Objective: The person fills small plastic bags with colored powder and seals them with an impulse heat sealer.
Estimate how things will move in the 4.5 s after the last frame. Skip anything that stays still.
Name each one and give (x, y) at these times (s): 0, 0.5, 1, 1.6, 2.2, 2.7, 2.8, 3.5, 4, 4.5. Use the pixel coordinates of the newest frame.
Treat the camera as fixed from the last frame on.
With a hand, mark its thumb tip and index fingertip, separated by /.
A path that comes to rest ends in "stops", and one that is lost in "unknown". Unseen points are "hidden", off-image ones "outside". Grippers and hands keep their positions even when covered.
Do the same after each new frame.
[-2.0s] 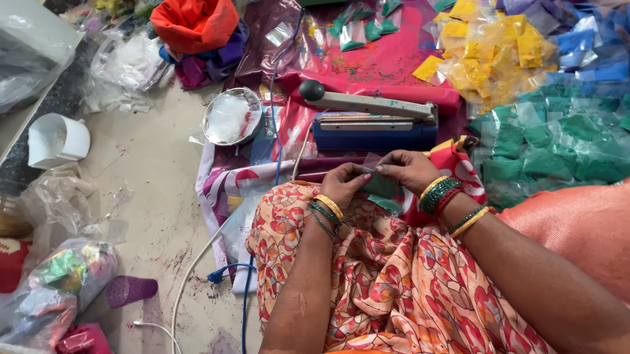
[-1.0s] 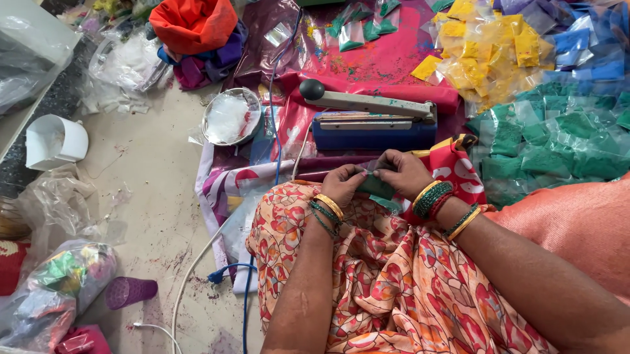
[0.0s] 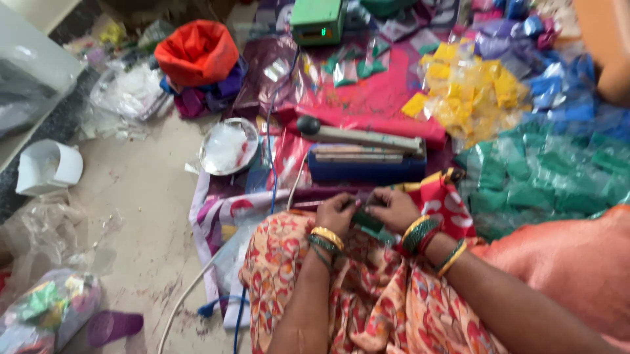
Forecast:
small green powder packet: (345, 75) (345, 75) (335, 71) (359, 69) (363, 161) (354, 163) (356, 163) (348, 176) (357, 171) (361, 170)
heat sealer lever with black knob: (362, 138) (362, 138) (362, 138) (362, 138) (362, 138) (362, 138) (362, 138) (357, 133) (355, 149) (357, 152)
left hand: (359, 202)/(359, 201) (283, 157)/(288, 160) (276, 164)/(290, 163) (277, 157)/(291, 158) (358, 162)/(350, 151) (343, 150)/(344, 152) (342, 147)/(344, 151) (313, 106)/(296, 90) (329, 113)/(305, 105) (328, 121)/(304, 117)
right hand: (367, 211)/(367, 207) (374, 160)/(379, 154) (339, 71)/(339, 62) (372, 70)/(372, 57) (378, 154)/(374, 151) (361, 165)/(358, 154) (356, 176)/(353, 164) (352, 179)/(348, 180) (357, 173)/(355, 172) (361, 170)/(357, 171)

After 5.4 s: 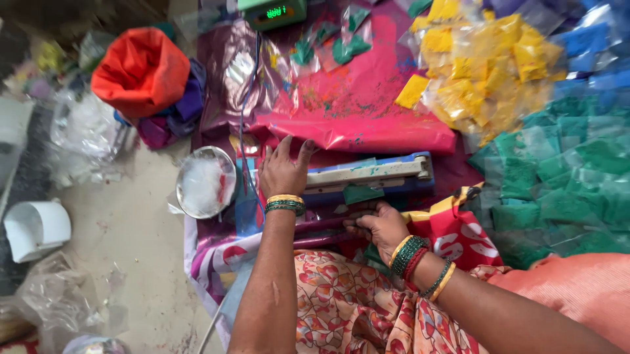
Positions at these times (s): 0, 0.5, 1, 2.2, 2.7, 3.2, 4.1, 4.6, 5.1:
small green powder packet: (362, 190) (362, 192) (361, 192) (352, 221) (363, 228) (369, 221) (376, 215) (370, 225) (373, 224)
heat sealer lever with black knob: (354, 174) (348, 163) stops
left hand: (311, 143)/(285, 134) (298, 199)/(291, 200) (349, 192)/(347, 192) (340, 220)/(338, 217) (339, 224)/(346, 223) (349, 215)/(352, 214) (365, 232)/(332, 194) (358, 217)/(357, 216) (353, 213)/(355, 215)
right hand: (360, 219)/(357, 207) (363, 201)/(363, 199) (371, 195)/(367, 191) (356, 223)/(354, 220) (363, 220)/(364, 219) (372, 210)/(368, 212) (379, 204)/(377, 201) (367, 223)/(365, 217) (372, 220)/(371, 217)

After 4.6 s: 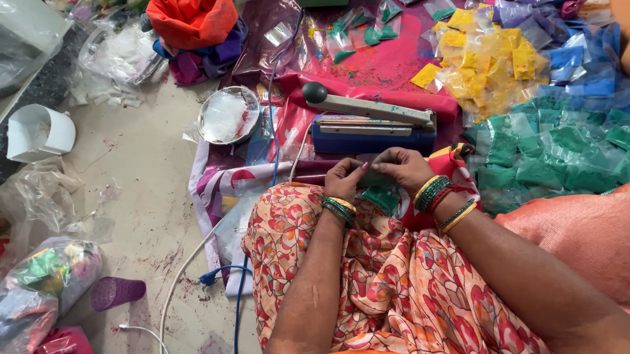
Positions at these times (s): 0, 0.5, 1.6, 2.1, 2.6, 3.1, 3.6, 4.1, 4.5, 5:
small green powder packet: (342, 51) (342, 51) (342, 51) (342, 51) (342, 51) (337, 58) (365, 72) (370, 158) (364, 150) (354, 151)
left hand: (366, 165)/(365, 166) (361, 164)/(361, 168) (340, 152)/(335, 147) (280, 136)/(291, 129) (277, 138)/(295, 135) (284, 146)/(306, 145) (310, 125)/(313, 120) (362, 151)/(365, 151) (349, 138)/(350, 135) (332, 68)/(314, 54)
right hand: (376, 165)/(374, 161) (377, 171)/(376, 170) (610, 147)/(619, 140) (438, 91)/(433, 83) (360, 58)/(358, 42) (339, 51)/(338, 50) (372, 62)/(371, 53) (384, 166)/(386, 138) (370, 158)/(368, 155) (361, 154)/(358, 155)

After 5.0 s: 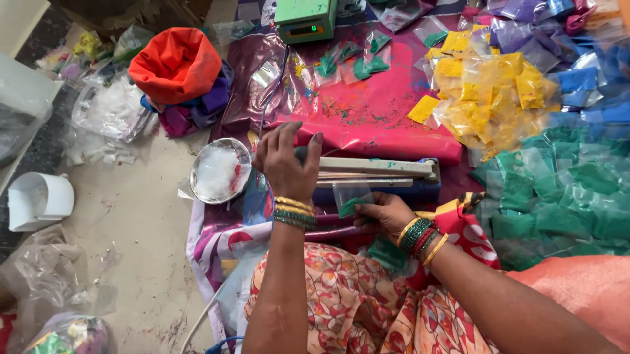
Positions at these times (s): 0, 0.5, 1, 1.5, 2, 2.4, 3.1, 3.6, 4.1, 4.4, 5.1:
small green powder packet: (352, 201) (361, 191) (366, 188) (369, 187) (372, 186) (371, 185) (370, 190) (368, 188) (365, 190) (361, 190) (368, 199)
left hand: (318, 138)/(298, 125) (327, 132)/(304, 128) (324, 137)/(306, 134) (326, 139)/(308, 138) (333, 137)/(310, 134) (315, 136)/(287, 121) (357, 185)/(355, 188) (355, 184)/(353, 184) (360, 198)/(346, 198) (354, 193)/(352, 197) (363, 204)/(358, 201)
right hand: (359, 206)/(356, 205) (365, 193)/(363, 191) (371, 189)/(369, 189) (372, 192)/(371, 194) (371, 203)/(372, 199) (371, 197)/(372, 195) (382, 185)/(375, 187) (384, 184)/(376, 186) (380, 186)/(374, 186) (375, 194)/(369, 191) (381, 196)/(376, 197)

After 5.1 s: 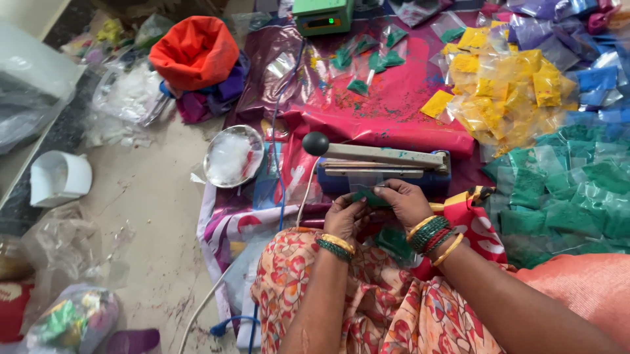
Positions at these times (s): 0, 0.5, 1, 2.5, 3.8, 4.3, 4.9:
small green powder packet: (367, 193) (371, 220) (364, 206) (396, 197) hidden hidden hidden
left hand: (362, 198)/(357, 195) (359, 214)/(359, 209) (354, 211)/(354, 211) (359, 211)/(367, 212) (382, 213)/(386, 213) (397, 224)/(395, 216) (395, 228)/(411, 212)
right hand: (379, 189)/(374, 190) (375, 214)/(372, 214) (382, 217)/(379, 215) (409, 183)/(408, 186) (627, 206)/outside (360, 77)/(362, 53) (362, 72)/(366, 62)

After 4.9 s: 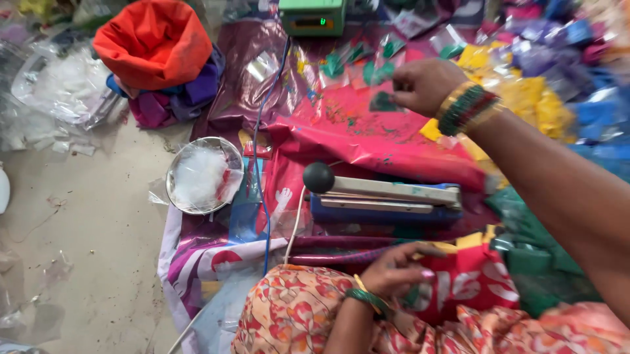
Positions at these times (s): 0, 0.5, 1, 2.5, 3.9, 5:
small green powder packet: (385, 97) (421, 249) (416, 243) (413, 244) (421, 234) (419, 228)
left hand: (425, 276)/(439, 256) (431, 274)/(435, 249) (404, 247)/(410, 243) (410, 252)/(407, 249) (420, 239)/(417, 236) (416, 227)/(414, 228)
right hand: (391, 97)/(396, 86) (448, 274)/(459, 264) (434, 271)/(451, 241) (437, 244)/(435, 241) (455, 232)/(455, 231) (437, 246)/(433, 235)

